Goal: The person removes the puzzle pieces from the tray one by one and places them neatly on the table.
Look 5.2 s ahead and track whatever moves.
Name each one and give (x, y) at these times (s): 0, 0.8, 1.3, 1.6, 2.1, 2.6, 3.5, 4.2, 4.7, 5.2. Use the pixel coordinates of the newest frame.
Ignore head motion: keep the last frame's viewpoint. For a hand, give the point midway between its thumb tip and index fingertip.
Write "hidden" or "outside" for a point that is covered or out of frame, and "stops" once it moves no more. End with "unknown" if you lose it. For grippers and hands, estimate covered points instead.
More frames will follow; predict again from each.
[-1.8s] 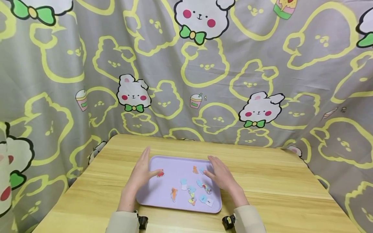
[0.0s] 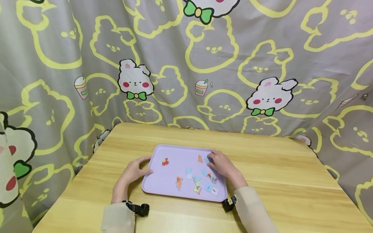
small light blue puzzle piece: (207, 160) (207, 160) (205, 158) (205, 156) (208, 156) (211, 156) (217, 156) (222, 156) (228, 156) (231, 158)
right hand: (208, 162) (208, 163) (206, 161) (207, 158) (208, 157) (212, 158) (218, 158) (224, 158) (229, 159) (233, 160)

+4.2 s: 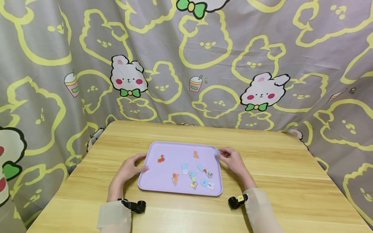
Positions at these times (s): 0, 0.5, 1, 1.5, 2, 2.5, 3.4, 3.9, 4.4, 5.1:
small light blue puzzle piece: (217, 152) (223, 152) (226, 153) (225, 155) stops
right hand: (219, 154) (224, 154) (228, 155) (228, 157) (226, 158) (225, 159) (222, 154) (213, 153) (203, 154) (194, 155)

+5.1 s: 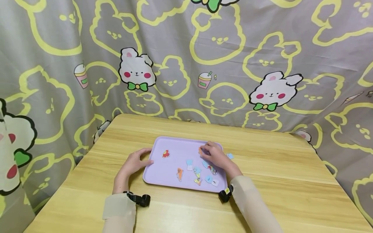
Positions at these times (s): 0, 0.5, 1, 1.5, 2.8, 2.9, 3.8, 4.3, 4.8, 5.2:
small orange puzzle piece: (200, 152) (201, 154) (199, 152) (200, 149) (214, 149) (216, 149) (229, 151) (235, 153) (239, 154) (239, 155)
right hand: (200, 152) (200, 155) (198, 155) (200, 151) (214, 151) (217, 151) (230, 153) (235, 154) (240, 155) (240, 156)

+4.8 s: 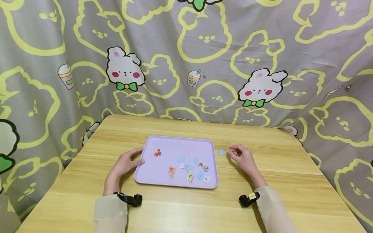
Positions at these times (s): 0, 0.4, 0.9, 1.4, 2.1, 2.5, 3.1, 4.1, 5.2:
right hand: (230, 151) (231, 153) (230, 154) (230, 155) (228, 155) (220, 158) (210, 164) (201, 179) (202, 179)

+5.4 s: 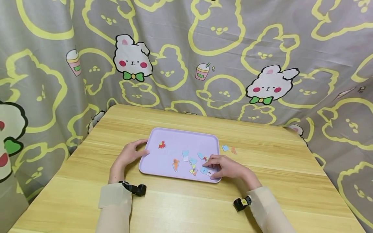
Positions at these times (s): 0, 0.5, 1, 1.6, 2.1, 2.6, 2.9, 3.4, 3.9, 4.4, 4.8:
blue and white puzzle piece: (207, 172) (205, 171) (206, 164) (207, 162) (211, 159) (215, 156) (219, 155) (224, 153) (230, 151) (235, 149) (239, 148)
right hand: (206, 175) (205, 172) (206, 166) (207, 164) (211, 161) (216, 158) (219, 157) (225, 154) (231, 152) (237, 151) (241, 150)

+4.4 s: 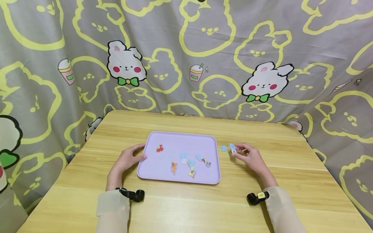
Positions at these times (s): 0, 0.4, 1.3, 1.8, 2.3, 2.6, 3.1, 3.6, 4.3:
right hand: (235, 150) (239, 149) (242, 150) (241, 151) (241, 152) (241, 152) (241, 152) (234, 150) (213, 150)

